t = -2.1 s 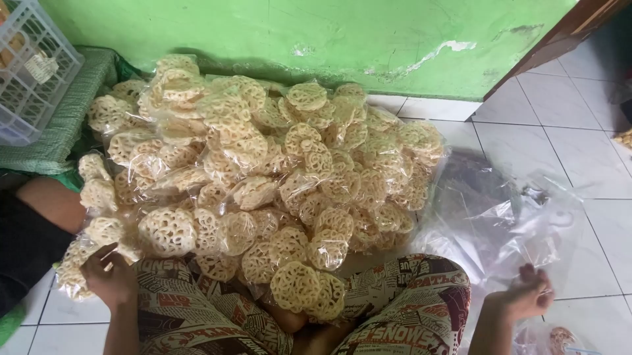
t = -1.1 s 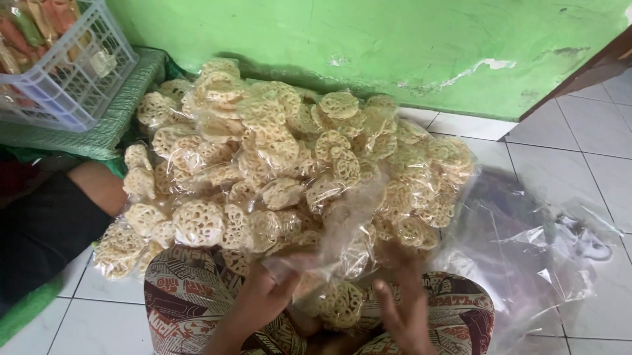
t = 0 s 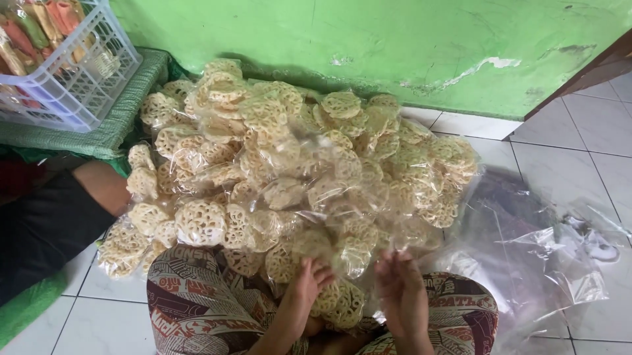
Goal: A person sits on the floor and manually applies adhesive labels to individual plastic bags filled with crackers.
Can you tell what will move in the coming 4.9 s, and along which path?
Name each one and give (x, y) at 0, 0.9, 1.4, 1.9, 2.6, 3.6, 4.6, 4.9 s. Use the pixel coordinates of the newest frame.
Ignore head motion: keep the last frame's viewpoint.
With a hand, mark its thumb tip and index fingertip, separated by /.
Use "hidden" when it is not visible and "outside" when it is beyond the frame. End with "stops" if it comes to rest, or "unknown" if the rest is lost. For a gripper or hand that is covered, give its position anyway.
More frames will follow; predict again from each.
large clear plastic bag: (346, 212) (229, 182) (267, 208) (282, 212) (353, 217) (387, 251) (347, 226) (342, 211)
small packet of lattice crackers: (334, 300) (327, 298) (396, 247) (373, 266) (370, 254) (397, 231) (310, 213) (301, 206)
left hand: (303, 263)/(324, 254) (192, 236)/(202, 229) (199, 234)/(212, 233) (202, 234)/(214, 238) (294, 237)/(283, 207) (349, 308)/(337, 248) (293, 202)/(304, 193) (305, 224)/(309, 224)
right hand: (403, 258)/(399, 260) (338, 304)/(353, 266) (413, 272)/(415, 258) (394, 299)/(396, 282) (400, 283)/(426, 274) (426, 277)/(443, 254) (347, 260)/(351, 255) (345, 246)/(345, 247)

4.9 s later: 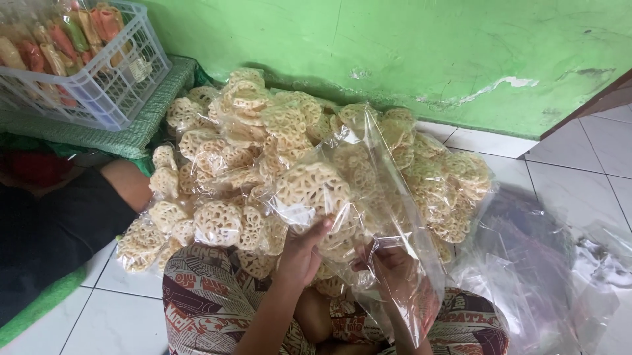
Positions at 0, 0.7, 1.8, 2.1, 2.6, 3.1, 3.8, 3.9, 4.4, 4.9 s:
large clear plastic bag: (360, 217) (368, 220) (321, 218) (320, 219) (327, 226) (316, 220) (313, 213) (314, 213) (329, 233) (351, 235)
small packet of lattice crackers: (322, 209) (328, 210) (270, 204) (271, 207) (283, 209) (271, 209) (266, 207) (266, 207) (294, 214) (303, 218)
small packet of lattice crackers: hidden hidden hidden hidden hidden (461, 257) (446, 307) (435, 318) (392, 277) (381, 246)
left hand: (324, 228)/(327, 228) (332, 238)/(322, 249) (268, 212)/(278, 220) (271, 209)/(274, 222) (284, 211)/(285, 229) (269, 220)/(275, 209) (262, 217)/(270, 217) (264, 217)/(270, 211) (292, 225)/(296, 222) (302, 233)/(305, 226)
right hand: (361, 252)/(361, 254) (362, 258)/(369, 254) (411, 257)/(410, 250) (386, 268)/(399, 261) (388, 265)/(394, 269) (481, 272)/(474, 270) (477, 336)/(473, 295) (469, 341)/(461, 300) (419, 310)/(421, 266) (413, 289)/(413, 281)

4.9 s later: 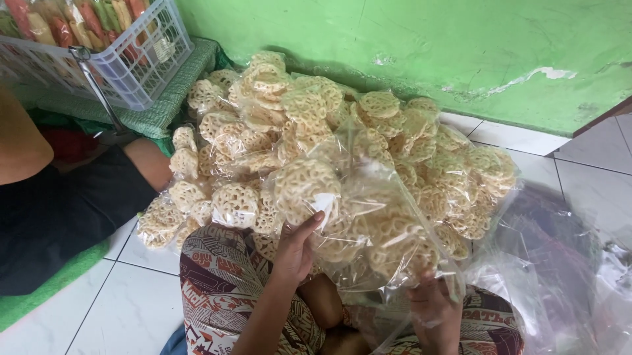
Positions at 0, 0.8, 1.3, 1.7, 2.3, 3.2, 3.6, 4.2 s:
large clear plastic bag: (365, 227) (373, 238) (384, 239) (385, 238) (384, 239) (381, 235) (381, 236) (378, 231)
small packet of lattice crackers: (318, 207) (320, 210) (338, 223) stops
small packet of lattice crackers: (395, 240) (406, 226) (419, 224) (413, 220) (411, 217) (399, 206) (397, 204) (392, 200)
left hand: (316, 222)/(319, 215) (311, 223)/(314, 223) (332, 247)/(337, 246) (335, 253)/(333, 255) (340, 249)/(346, 245) (337, 245)/(344, 243) stops
right hand: (425, 284)/(426, 276) (431, 277)/(436, 270) (434, 283)/(446, 274) (426, 279)/(432, 251) (422, 275)/(423, 260) (421, 268)/(418, 259) (424, 265)/(426, 252) (383, 267)/(386, 248)

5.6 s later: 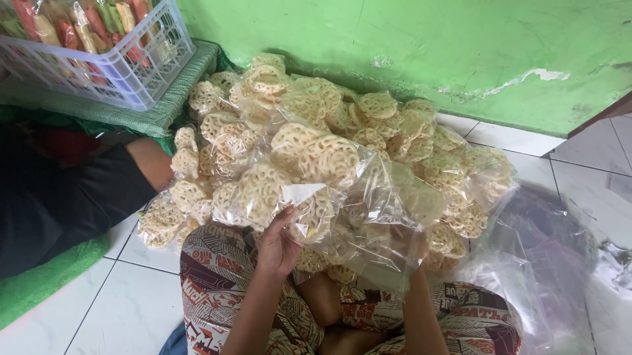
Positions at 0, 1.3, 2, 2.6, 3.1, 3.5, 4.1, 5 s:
large clear plastic bag: (331, 202) (342, 199) (346, 205) (358, 206) (352, 202) (354, 208) (350, 203) (341, 202)
small packet of lattice crackers: (284, 202) (296, 205) (302, 204) (307, 204) (303, 203) (304, 204) (300, 201) (293, 199)
small packet of lattice crackers: (314, 155) (330, 156) (339, 159) (344, 162) (337, 157) (343, 159) stops
small packet of lattice crackers: (410, 212) (440, 244) (408, 231) (403, 220) (392, 215) (396, 214) (386, 214) (376, 220)
left hand: (288, 211)/(299, 203) (303, 220)/(312, 214) (305, 223)/(310, 218) (318, 224)/(304, 248) (327, 225)/(327, 223) (324, 232)/(321, 241) (319, 224)/(321, 238) (313, 233)/(306, 244)
right hand: (409, 221)/(406, 215) (484, 261)/(492, 237) (446, 252)/(443, 235) (441, 250)/(444, 237) (430, 258)/(439, 229) (430, 252)/(437, 235) (414, 270)/(421, 236) (401, 257)/(405, 249)

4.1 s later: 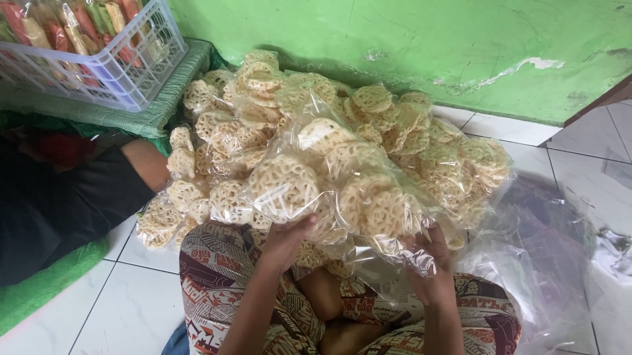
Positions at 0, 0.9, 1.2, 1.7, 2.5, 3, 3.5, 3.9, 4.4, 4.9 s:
large clear plastic bag: (344, 197) (335, 196) (334, 192) (341, 198) (345, 203) (346, 203) (343, 203) (310, 178) (313, 186) (316, 184)
small packet of lattice crackers: (294, 197) (287, 195) (285, 193) (292, 194) (298, 187) (299, 189) (291, 184) (240, 188) (246, 192) (247, 191)
small packet of lattice crackers: (336, 150) (337, 149) (336, 146) (344, 152) (353, 152) (353, 152) (342, 148) (262, 138) (271, 137) (274, 137)
small packet of lattice crackers: (380, 207) (370, 214) (370, 209) (372, 215) (366, 211) (365, 210) (358, 206) (299, 169) (313, 175) (314, 174)
small packet of lattice crackers: hidden hidden hidden hidden hidden hidden (421, 200) (421, 200) (423, 203) (477, 208)
left hand: (314, 219)/(316, 233) (308, 228)/(301, 240) (312, 228)/(309, 228) (315, 230)/(313, 209) (325, 236)/(312, 227) (326, 236)/(307, 215) (317, 226)/(321, 221) (278, 205)/(291, 202) (286, 207)/(291, 204) (285, 210)/(292, 211)
right hand: (410, 261)/(416, 228) (396, 249)/(399, 241) (400, 257)/(404, 237) (396, 251)/(404, 262) (392, 251)/(399, 258) (389, 243)/(395, 255) (395, 244)/(394, 242) (447, 227)/(443, 222) (425, 214)/(442, 218) (478, 236)/(488, 230)

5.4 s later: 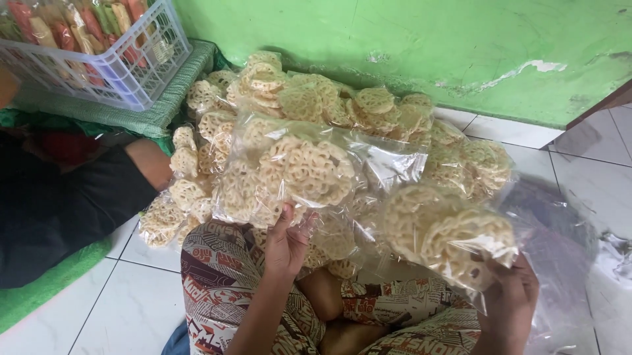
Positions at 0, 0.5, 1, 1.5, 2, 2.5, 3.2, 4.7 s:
large clear plastic bag: (316, 182) (329, 192) (329, 193) (329, 192) (324, 190) (310, 182) (278, 183) (294, 187)
small packet of lattice crackers: (247, 192) (257, 187) (257, 188) (260, 187) (259, 180) (252, 165) (223, 186) (238, 192)
small packet of lattice crackers: (272, 140) (291, 135) (290, 135) (291, 136) (299, 131) (296, 119) (242, 131) (259, 134)
small packet of lattice crackers: (310, 171) (327, 177) (328, 177) (331, 175) (330, 175) (318, 172) (270, 164) (283, 167)
small packet of lattice crackers: (449, 235) (394, 242) (393, 240) (383, 236) (366, 241) (342, 239) (308, 216) (319, 222)
small packet of lattice crackers: hidden hidden hidden hidden hidden (410, 228) (403, 224) (442, 250)
left hand: (284, 211)/(291, 207) (295, 214)/(303, 211) (297, 216)/(300, 214) (301, 215)/(309, 213) (306, 221)/(310, 220) (296, 215)/(309, 214) (263, 188)/(260, 209) (273, 211)/(288, 203)
right hand: (492, 270)/(492, 257) (432, 257)/(426, 251) (429, 255)/(420, 243) (413, 253)/(405, 251) (397, 257)/(389, 256) (355, 259)/(347, 249) (385, 237)/(392, 235) (479, 276)/(490, 246)

